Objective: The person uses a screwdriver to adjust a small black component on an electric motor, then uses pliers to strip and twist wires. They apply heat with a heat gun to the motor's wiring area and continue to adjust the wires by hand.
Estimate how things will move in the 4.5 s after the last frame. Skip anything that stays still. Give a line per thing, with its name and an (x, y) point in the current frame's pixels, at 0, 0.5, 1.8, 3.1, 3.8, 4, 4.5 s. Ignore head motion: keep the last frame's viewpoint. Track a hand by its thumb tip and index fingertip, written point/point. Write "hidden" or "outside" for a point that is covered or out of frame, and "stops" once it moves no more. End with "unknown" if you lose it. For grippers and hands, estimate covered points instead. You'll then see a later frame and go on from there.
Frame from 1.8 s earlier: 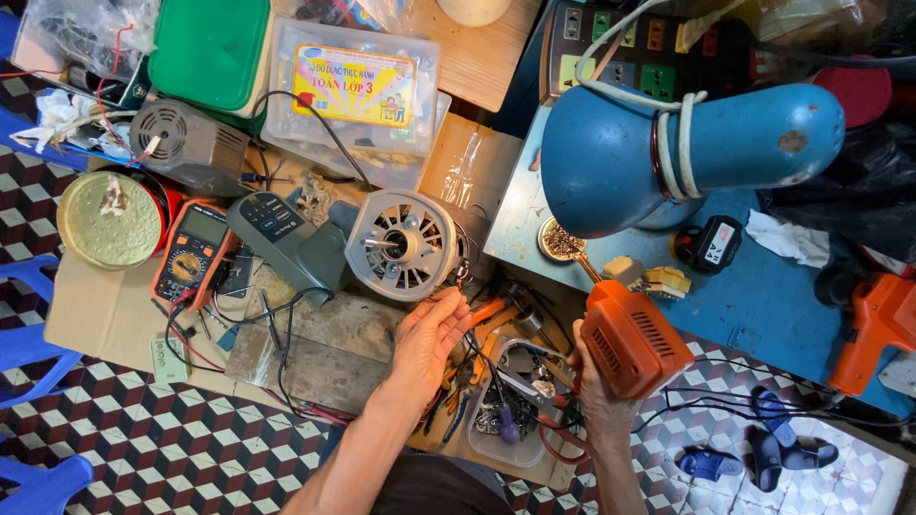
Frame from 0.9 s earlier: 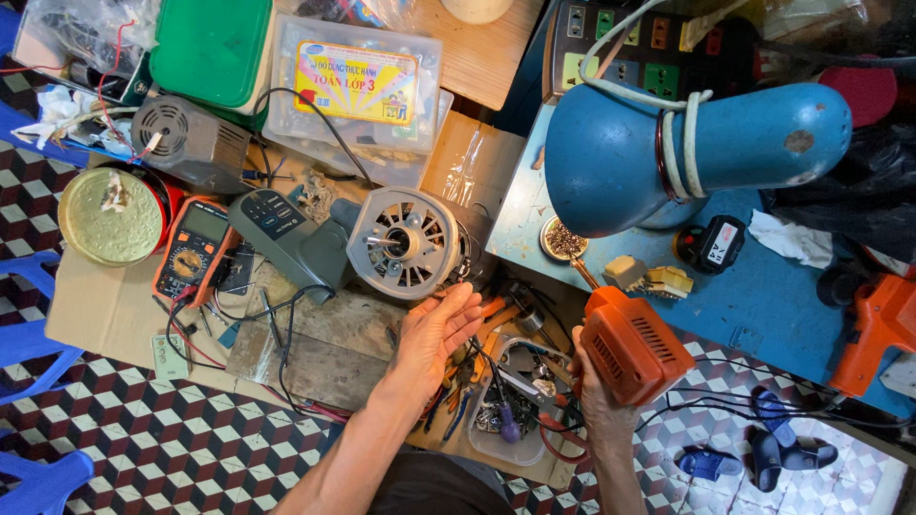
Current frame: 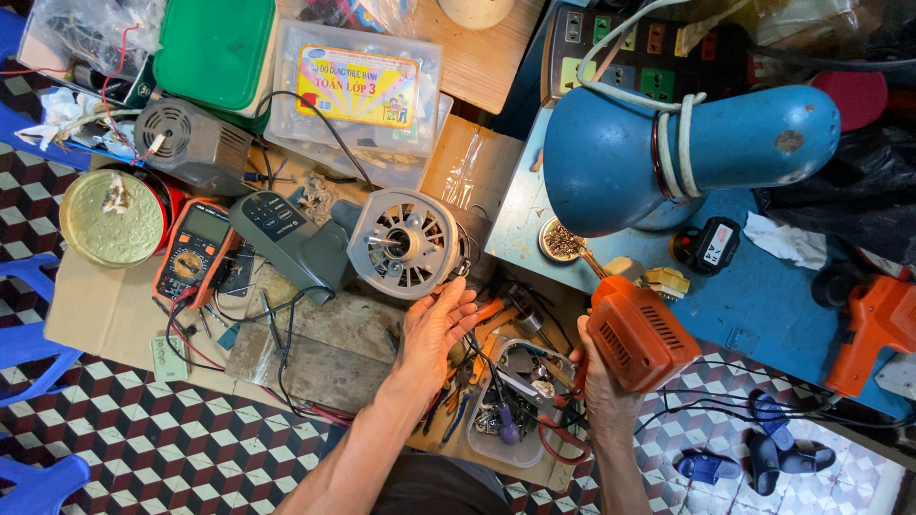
orange soldering gun: (638, 336) (639, 335) (635, 340) (605, 294) (623, 314) (616, 336) (606, 341)
right hand: (586, 330)/(588, 335) (586, 331)/(587, 335) (577, 337)/(576, 341) (552, 298)/(564, 288) (565, 317)/(572, 311) (556, 341)/(556, 349) (553, 357)/(560, 353)

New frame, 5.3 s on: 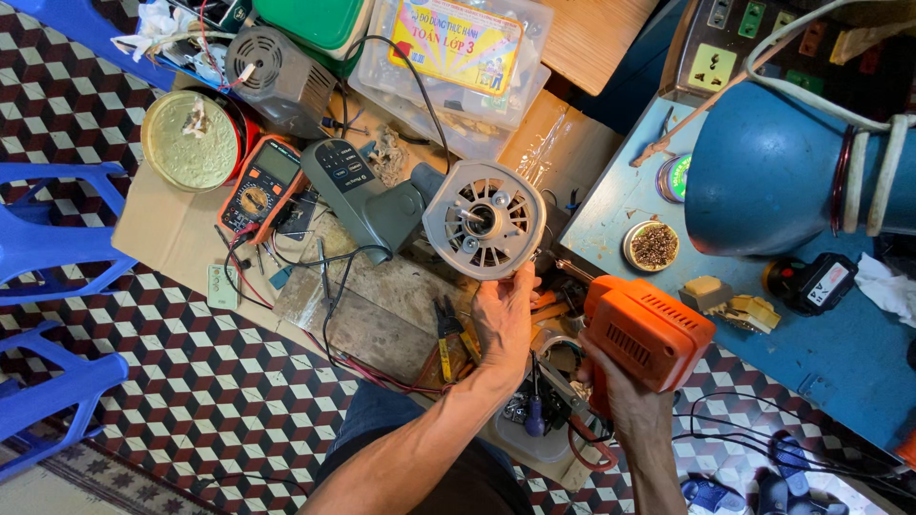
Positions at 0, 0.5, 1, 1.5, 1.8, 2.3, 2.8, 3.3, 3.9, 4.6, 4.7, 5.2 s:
orange soldering gun: (646, 333) (646, 334) (649, 331) (654, 365) (652, 371) (656, 315) (675, 320) stops
right hand: (587, 345)/(591, 338) (588, 345)/(591, 351) (595, 343)/(596, 351) (590, 362)/(592, 382) (589, 373)/(600, 371) (601, 331)/(604, 344) (619, 340)/(629, 332) stops

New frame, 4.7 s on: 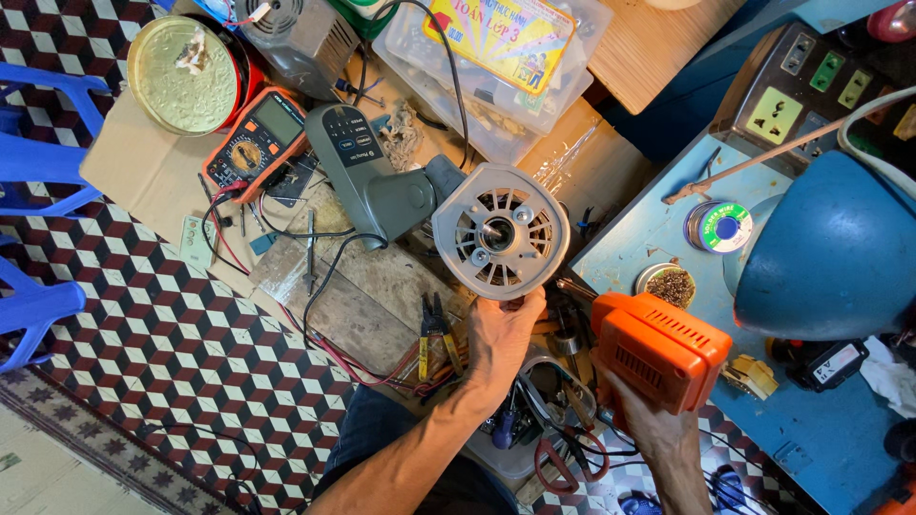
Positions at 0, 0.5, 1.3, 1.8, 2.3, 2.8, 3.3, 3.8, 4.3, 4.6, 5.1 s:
orange soldering gun: (658, 355) (656, 354) (655, 354) (655, 355) (650, 356) (648, 356) (655, 359) (666, 365) (657, 360) (658, 361) (690, 397)
right hand: (604, 369)/(617, 352) (601, 369)/(614, 356) (607, 374)/(620, 352) (604, 375)/(616, 352) (601, 370)/(617, 339) (602, 369)/(617, 338) (603, 370)/(614, 349) (606, 373)/(623, 354) (600, 374)/(609, 356) (603, 374)/(614, 356) (621, 388)/(636, 381)

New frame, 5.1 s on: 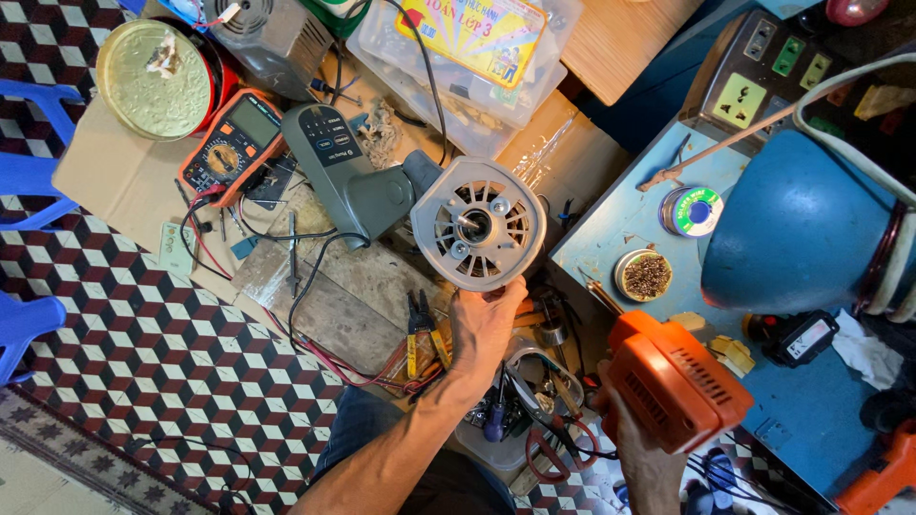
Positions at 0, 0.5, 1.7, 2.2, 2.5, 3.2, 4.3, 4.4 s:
orange soldering gun: (676, 381) (715, 395) (676, 399) (669, 380) (660, 360) (633, 344) stops
right hand: (609, 376)/(623, 368) (650, 380)/(655, 375) (633, 374)/(643, 365) (603, 368)/(611, 360) (593, 359)/(599, 360) (580, 361)/(600, 342) stops

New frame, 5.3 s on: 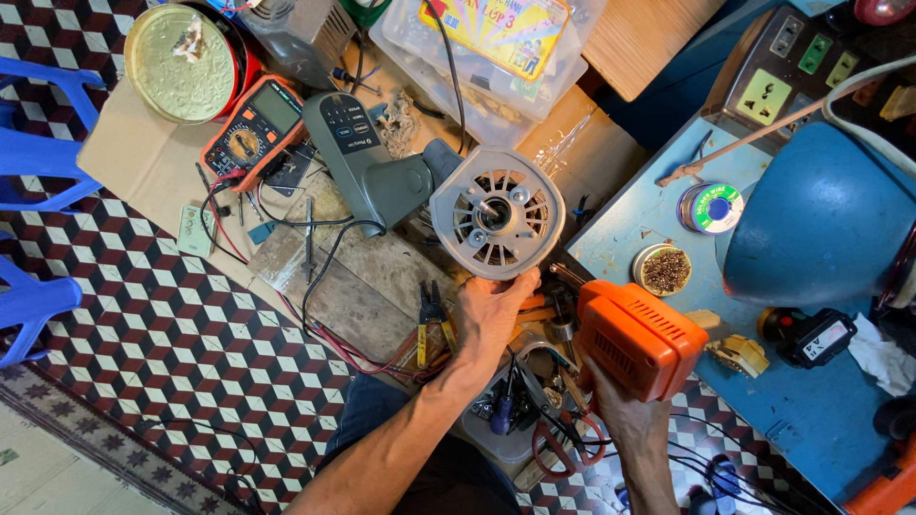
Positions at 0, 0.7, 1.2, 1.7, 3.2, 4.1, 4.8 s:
right hand: (588, 357)/(596, 340) (588, 356)/(600, 342) (587, 356)/(611, 328) (586, 350)/(616, 318) (577, 346)/(615, 300) (578, 348)/(600, 320) (580, 352)/(594, 339)

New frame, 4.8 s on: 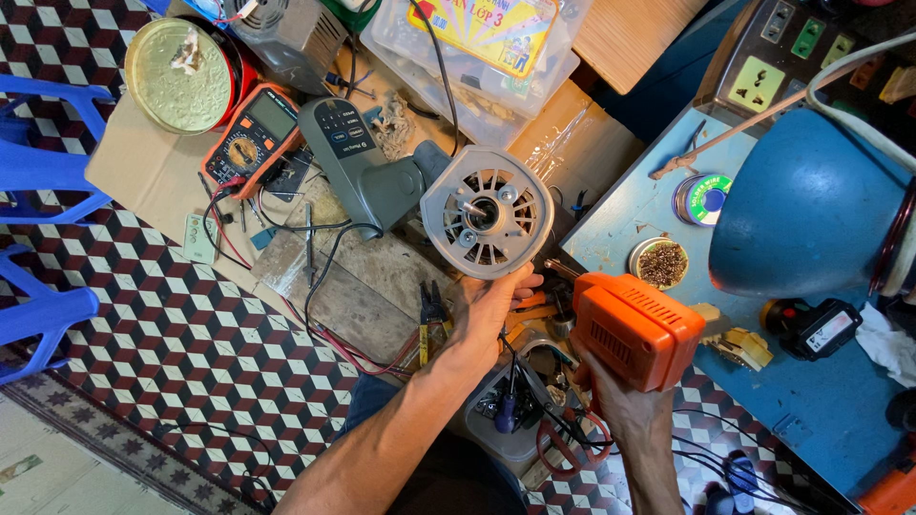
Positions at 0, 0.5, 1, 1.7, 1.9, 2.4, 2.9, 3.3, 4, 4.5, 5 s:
orange soldering gun: (637, 332) (650, 341) (661, 398) (623, 455) (623, 457) (621, 470) (727, 420) (777, 358) (802, 418) stops
left hand: (526, 266)/(525, 262) (526, 267)/(525, 264) (525, 265)/(526, 265) (520, 264)/(522, 263) (520, 264)/(520, 261) (486, 273)/(484, 277) (480, 314)/(482, 314) (454, 357)/(462, 371) (419, 290)/(421, 308) (432, 223)/(437, 212) (429, 198)/(433, 161)
right hand: (582, 349)/(597, 335) (590, 352)/(599, 341) (595, 397)/(607, 383) (587, 437)/(619, 425) (586, 441)/(622, 430) (575, 462)/(609, 458) (683, 412)/(725, 436) (725, 356)/(785, 380) (220, 509)/(201, 512) (191, 490)/(190, 481) (523, 305)/(528, 294)

